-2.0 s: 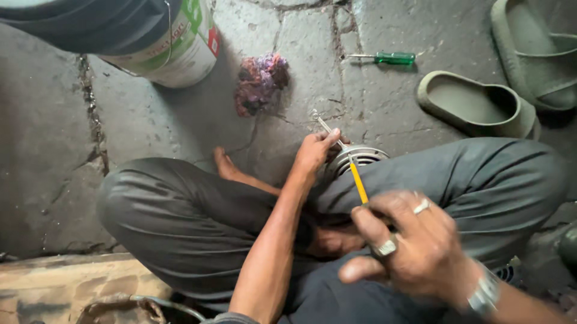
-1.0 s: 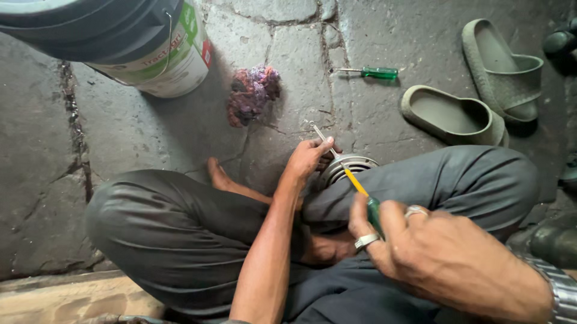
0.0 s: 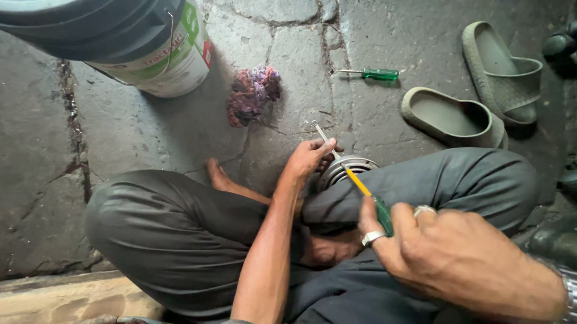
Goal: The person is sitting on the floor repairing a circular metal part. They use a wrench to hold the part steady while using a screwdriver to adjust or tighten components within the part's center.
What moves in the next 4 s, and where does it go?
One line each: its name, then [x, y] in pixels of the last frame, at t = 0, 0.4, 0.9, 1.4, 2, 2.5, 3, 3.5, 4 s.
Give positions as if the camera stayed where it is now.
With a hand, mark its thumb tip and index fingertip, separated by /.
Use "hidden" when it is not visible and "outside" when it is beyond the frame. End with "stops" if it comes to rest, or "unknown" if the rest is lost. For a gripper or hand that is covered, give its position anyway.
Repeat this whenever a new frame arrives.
small silver wrench: [327, 142] [325, 142] [325, 142] [324, 142] [323, 142] [289, 129] [301, 136] [273, 139] [276, 137]
left hand: [335, 141]/[341, 151] [333, 142]/[339, 152] [332, 141]/[338, 152] [332, 142]/[338, 152] [329, 141]/[337, 150] [296, 125]/[305, 131] [304, 135]/[303, 129] [286, 140]/[285, 136] [286, 142]/[284, 145]
right hand: [401, 254]/[377, 213] [395, 262]/[366, 220] [394, 247]/[363, 203] [387, 264]/[362, 227] [409, 252]/[377, 214] [418, 247]/[385, 211] [417, 246]/[385, 212] [403, 250]/[376, 218] [403, 249]/[377, 218]

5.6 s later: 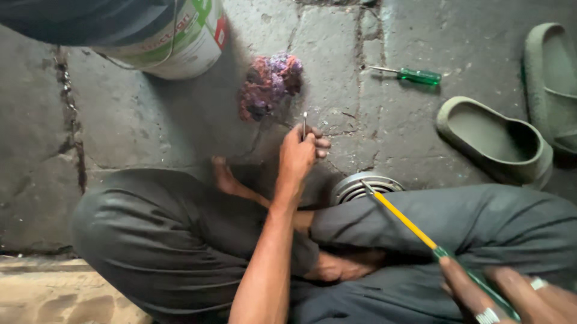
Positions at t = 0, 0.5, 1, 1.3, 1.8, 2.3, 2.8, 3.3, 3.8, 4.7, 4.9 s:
long yellow-shafted screwdriver with green handle: [427, 242] [433, 251] [437, 259] [439, 263] [404, 258] [391, 261] [394, 257] [394, 260] [397, 249] [404, 244] [408, 243]
small silver wrench: [304, 127] [337, 126] [378, 130] [361, 143] [358, 143] [363, 144] [357, 147] [381, 146] [353, 146] stops
left hand: [313, 132]/[319, 134] [339, 131]/[343, 132] [384, 132]/[395, 125] [367, 134]/[381, 132] [362, 131]/[373, 137] [370, 136]/[373, 149] [360, 136]/[364, 151] [388, 149]/[375, 155] [355, 135]/[359, 148] [360, 133]/[363, 148] [359, 132]/[363, 148]

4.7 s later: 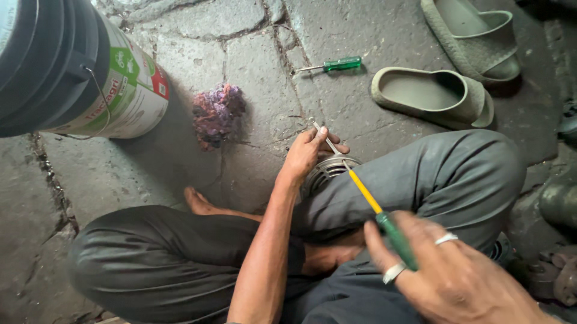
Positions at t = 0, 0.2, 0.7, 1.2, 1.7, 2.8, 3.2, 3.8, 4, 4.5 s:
right hand: [402, 263]/[382, 235] [405, 261]/[386, 235] [402, 264]/[383, 232] [412, 256]/[389, 218] [403, 252]/[376, 223] [409, 261]/[386, 224] [409, 253]/[378, 221] [420, 255]/[382, 224] [421, 261]/[383, 228] [420, 258]/[385, 228]

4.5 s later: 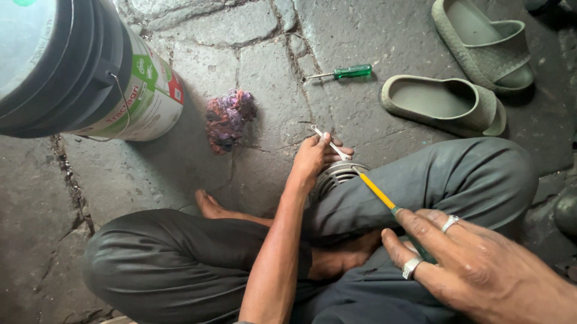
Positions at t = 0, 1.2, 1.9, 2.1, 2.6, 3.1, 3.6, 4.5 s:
small silver wrench: [330, 142] [290, 142] [274, 141] [276, 144] [273, 142] [327, 139] [296, 151] [319, 163]
left hand: [326, 133]/[337, 143] [295, 139]/[294, 143] [282, 137]/[285, 135] [282, 140]/[285, 138] [279, 137]/[282, 135] [337, 144]/[340, 147] [300, 139]/[306, 144] [322, 165]/[321, 165]
right hand: [429, 266]/[393, 235] [429, 263]/[400, 237] [424, 263]/[400, 238] [426, 265]/[398, 237] [430, 266]/[398, 236] [431, 260]/[400, 232] [431, 250]/[397, 223] [438, 239]/[398, 213]

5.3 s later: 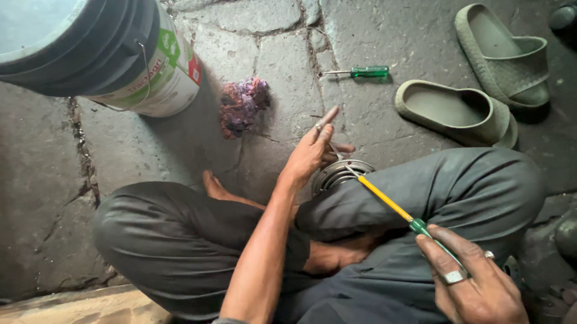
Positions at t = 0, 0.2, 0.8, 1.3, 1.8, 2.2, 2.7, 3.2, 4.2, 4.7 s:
long yellow-shafted screwdriver with green handle: [403, 213] [408, 214] [379, 220] [367, 218] [360, 206] [362, 196] [349, 173] [353, 219] [358, 196] [351, 200]
small silver wrench: [330, 144] [329, 143] [327, 145] [346, 140] [326, 147] [326, 145] [316, 155] [330, 156] [330, 149] [334, 156]
left hand: [329, 126]/[334, 109] [331, 126]/[338, 112] [318, 125]/[329, 120] [354, 123]/[354, 132] [321, 130]/[338, 137] [324, 130]/[337, 148] [314, 142]/[329, 157] [335, 146]/[342, 168] [337, 142]/[344, 164] [334, 143]/[338, 160]
right hand: [439, 261]/[424, 238] [438, 258]/[427, 237] [393, 263]/[375, 244] [350, 292]/[353, 277] [355, 295]/[357, 265] [374, 298]/[381, 261] [345, 294]/[326, 260] [367, 290]/[344, 275] [383, 288]/[354, 273] [362, 266]/[325, 257]

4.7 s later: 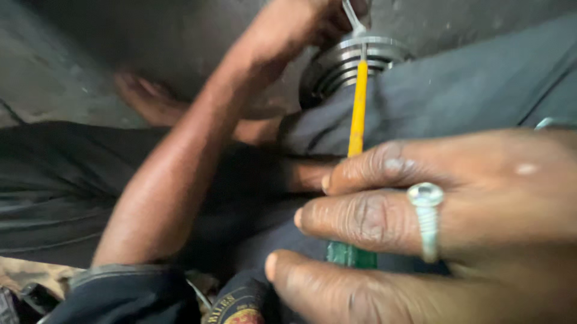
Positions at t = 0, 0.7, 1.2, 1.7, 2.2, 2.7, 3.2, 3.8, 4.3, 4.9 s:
long yellow-shafted screwdriver with green handle: [355, 146] [367, 167] [357, 142] [363, 112] [385, 146] [417, 139] [430, 139] [415, 116] [431, 125] [428, 126]
small silver wrench: [350, 13] [355, 21] [349, 2] outside outside outside [342, 2] [342, 21] [337, 13] [330, 1]
left hand: outside/[357, 19] [349, 5]/[360, 27] outside/[363, 21] outside/[366, 16] outside/[362, 22] outside/[355, 23] outside/[353, 10] [325, 8]/[335, 18] [315, 5]/[320, 24] outside/[339, 12]
right hand: [356, 263]/[297, 257] [384, 284]/[333, 272] [371, 281]/[319, 269] [377, 323]/[299, 285] [373, 279]/[391, 239] [476, 320]/[455, 285] [396, 224]/[441, 241] [456, 195]/[477, 225] [479, 252]/[500, 268] [506, 209]/[524, 232]

